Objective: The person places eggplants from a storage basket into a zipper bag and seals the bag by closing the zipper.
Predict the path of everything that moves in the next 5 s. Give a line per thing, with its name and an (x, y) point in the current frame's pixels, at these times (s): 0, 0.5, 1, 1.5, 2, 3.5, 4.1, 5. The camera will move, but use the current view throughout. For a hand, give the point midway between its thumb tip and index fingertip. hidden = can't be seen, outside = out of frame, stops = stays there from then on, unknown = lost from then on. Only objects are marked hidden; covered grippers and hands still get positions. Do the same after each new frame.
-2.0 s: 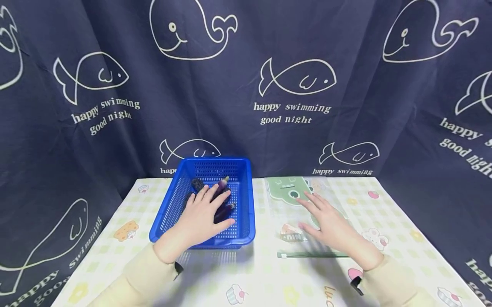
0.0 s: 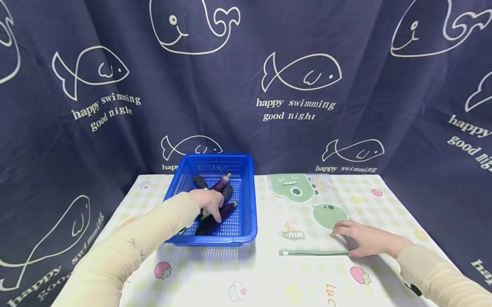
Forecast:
slender purple eggplant: (221, 217) (220, 218) (222, 218) (220, 220) (220, 219) (214, 204) (221, 204) (241, 204)
left hand: (225, 217) (223, 220) (223, 220) (222, 220) (221, 221) (220, 202) (231, 203) (247, 206)
right hand: (345, 246) (344, 243) (347, 245) (347, 240) (346, 232) (341, 219) (340, 216) (339, 215)

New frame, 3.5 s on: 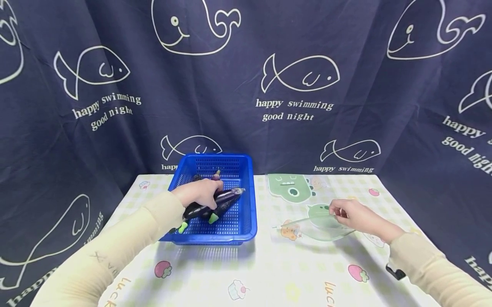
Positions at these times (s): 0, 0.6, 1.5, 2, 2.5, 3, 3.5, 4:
slender purple eggplant: (218, 201) (225, 201) (245, 200) (258, 203) (272, 208) (281, 212) (292, 218) (302, 225)
left hand: (220, 201) (231, 202) (247, 205) (263, 206) (275, 210) (283, 215) (293, 223) (301, 228)

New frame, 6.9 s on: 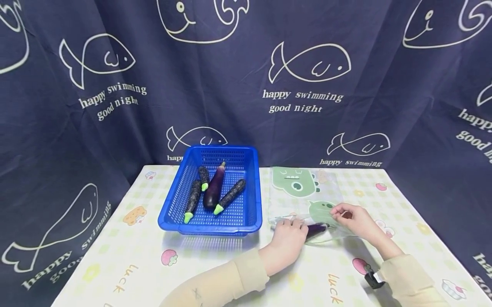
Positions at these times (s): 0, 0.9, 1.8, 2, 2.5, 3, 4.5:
slender purple eggplant: (310, 230) (305, 234) (308, 234) (308, 234) (314, 232) (320, 231) (327, 228)
left hand: (305, 237) (297, 247) (302, 249) (303, 247) (309, 244) (315, 244) (330, 241)

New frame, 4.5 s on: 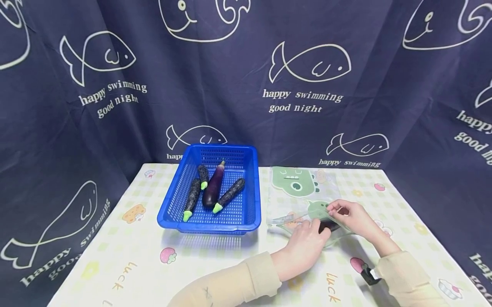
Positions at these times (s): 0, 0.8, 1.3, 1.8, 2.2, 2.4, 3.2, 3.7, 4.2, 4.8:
slender purple eggplant: (325, 227) (327, 222) (326, 220) (324, 216) (323, 215) (323, 215) (322, 214) (318, 219) stops
left hand: (328, 240) (332, 237) (333, 235) (331, 231) (331, 229) (331, 229) (329, 235) (324, 226) (313, 218) (285, 209)

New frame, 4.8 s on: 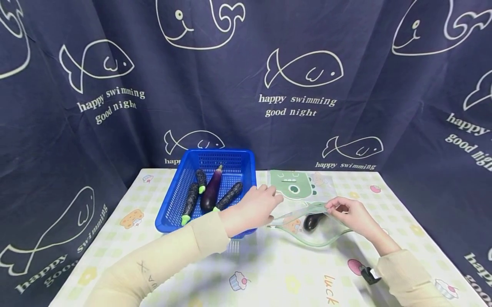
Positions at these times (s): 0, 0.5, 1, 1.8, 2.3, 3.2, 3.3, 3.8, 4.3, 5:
left hand: (282, 211) (261, 197) (242, 189) (224, 185) (223, 184) (222, 197) (222, 196) (221, 194) (221, 193) (220, 189)

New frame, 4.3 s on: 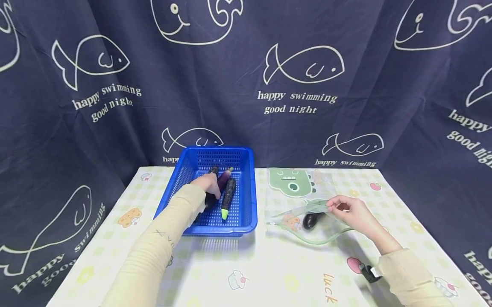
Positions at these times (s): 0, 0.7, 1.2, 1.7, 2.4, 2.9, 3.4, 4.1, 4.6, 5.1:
plump purple eggplant: (218, 188) (216, 186) (214, 183) (215, 181) (221, 181) (226, 182) (233, 186) (245, 192) (257, 203) (266, 211)
left hand: (220, 191) (219, 188) (217, 185) (219, 183) (227, 181) (233, 182) (241, 185) (252, 192) (264, 205) (273, 214)

